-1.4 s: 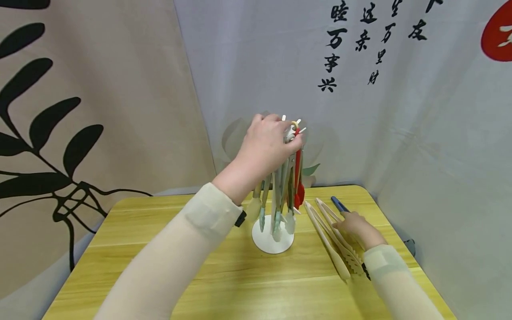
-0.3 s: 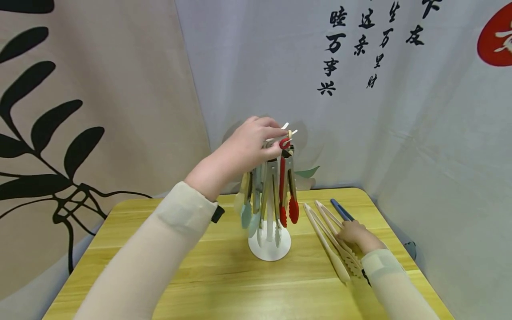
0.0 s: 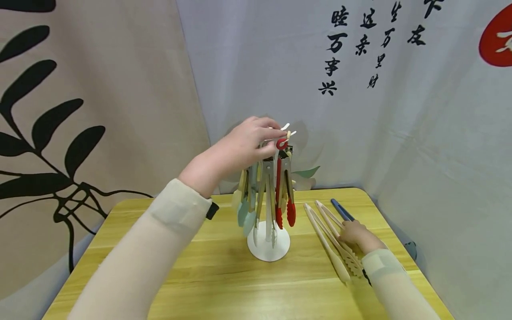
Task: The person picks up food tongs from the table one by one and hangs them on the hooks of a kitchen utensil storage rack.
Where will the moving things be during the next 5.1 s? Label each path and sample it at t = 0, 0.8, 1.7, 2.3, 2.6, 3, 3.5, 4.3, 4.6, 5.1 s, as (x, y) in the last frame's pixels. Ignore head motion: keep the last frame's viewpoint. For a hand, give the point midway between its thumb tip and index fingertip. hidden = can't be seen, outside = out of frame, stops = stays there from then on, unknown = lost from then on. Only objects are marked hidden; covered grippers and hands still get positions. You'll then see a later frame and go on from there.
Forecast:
white rotating utensil rack: (269, 196) (261, 194) (258, 194) (257, 194) (258, 195) (257, 195) (255, 194) stops
pale pink-beige tongs: (338, 236) (338, 236) (338, 236) (338, 236) (338, 233) (337, 227) (332, 217) (325, 193) (321, 185) (314, 176)
left hand: (274, 140) (258, 138) (263, 135) (264, 137) (264, 137) (263, 136) (258, 136) (255, 136) stops
right hand: (336, 231) (336, 230) (336, 230) (337, 230) (336, 226) (332, 221) (328, 213) (321, 196) (316, 190) (308, 183)

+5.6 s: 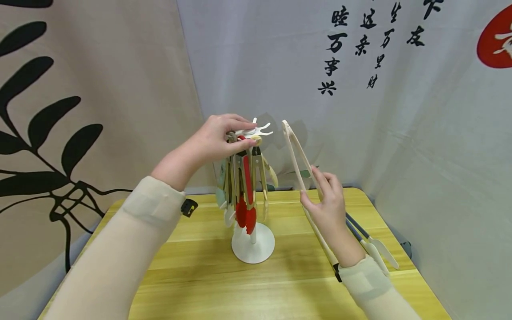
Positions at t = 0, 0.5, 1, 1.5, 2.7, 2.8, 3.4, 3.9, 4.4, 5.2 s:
pale pink-beige tongs: (306, 171) (300, 168) (297, 168) (295, 168) (285, 170) (285, 169) (280, 172) (280, 171) (283, 171) (277, 176)
right hand: (302, 180) (298, 177) (296, 178) (293, 179) (281, 180) (280, 180) (279, 180) (279, 179) (278, 182) (309, 197)

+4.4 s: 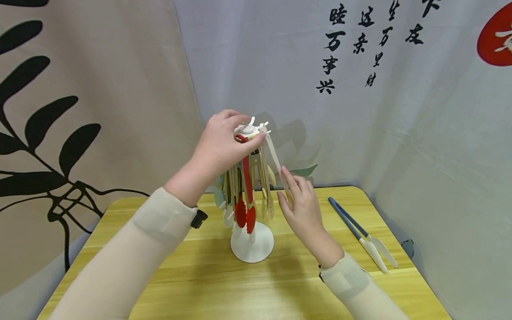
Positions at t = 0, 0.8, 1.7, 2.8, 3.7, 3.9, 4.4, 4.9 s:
pale pink-beige tongs: (278, 171) (253, 184) stops
left hand: (253, 129) (249, 134) (247, 138) (243, 132) (240, 131) stops
right hand: (275, 181) (307, 196) (318, 235) (320, 244) (320, 245) (320, 245) (320, 245) (323, 240)

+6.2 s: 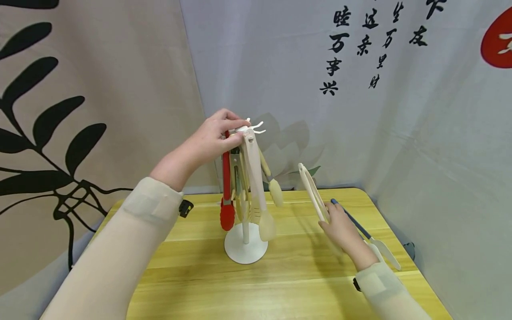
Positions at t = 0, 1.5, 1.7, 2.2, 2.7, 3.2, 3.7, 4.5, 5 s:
cream slotted tongs: (322, 209) (302, 174) (298, 173) (289, 171) (287, 170) (286, 170) (283, 168) (278, 172) (275, 173)
right hand: (316, 211) (298, 187) (294, 187) (289, 187) (286, 187) (286, 187) (283, 185) (279, 184) (272, 184)

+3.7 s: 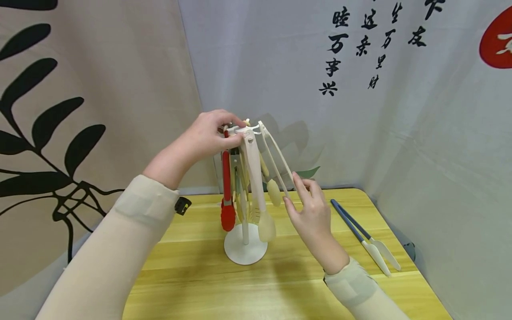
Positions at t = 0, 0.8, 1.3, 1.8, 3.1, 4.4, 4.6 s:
cream slotted tongs: (282, 169) (280, 174) (275, 174) (273, 176) (269, 178) stops
right hand: (283, 186) (279, 184) (272, 184) (270, 185) (276, 190) (335, 217) (344, 224)

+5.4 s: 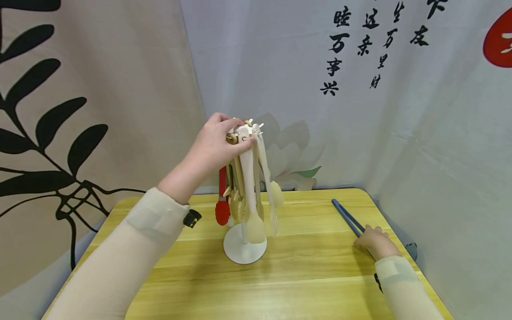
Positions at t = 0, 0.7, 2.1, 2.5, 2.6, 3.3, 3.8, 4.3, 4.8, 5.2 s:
blue tongs with white tips: (359, 231) (359, 231) hidden (360, 232) (359, 231) (344, 213) (329, 204) (317, 193) (303, 179) (295, 169)

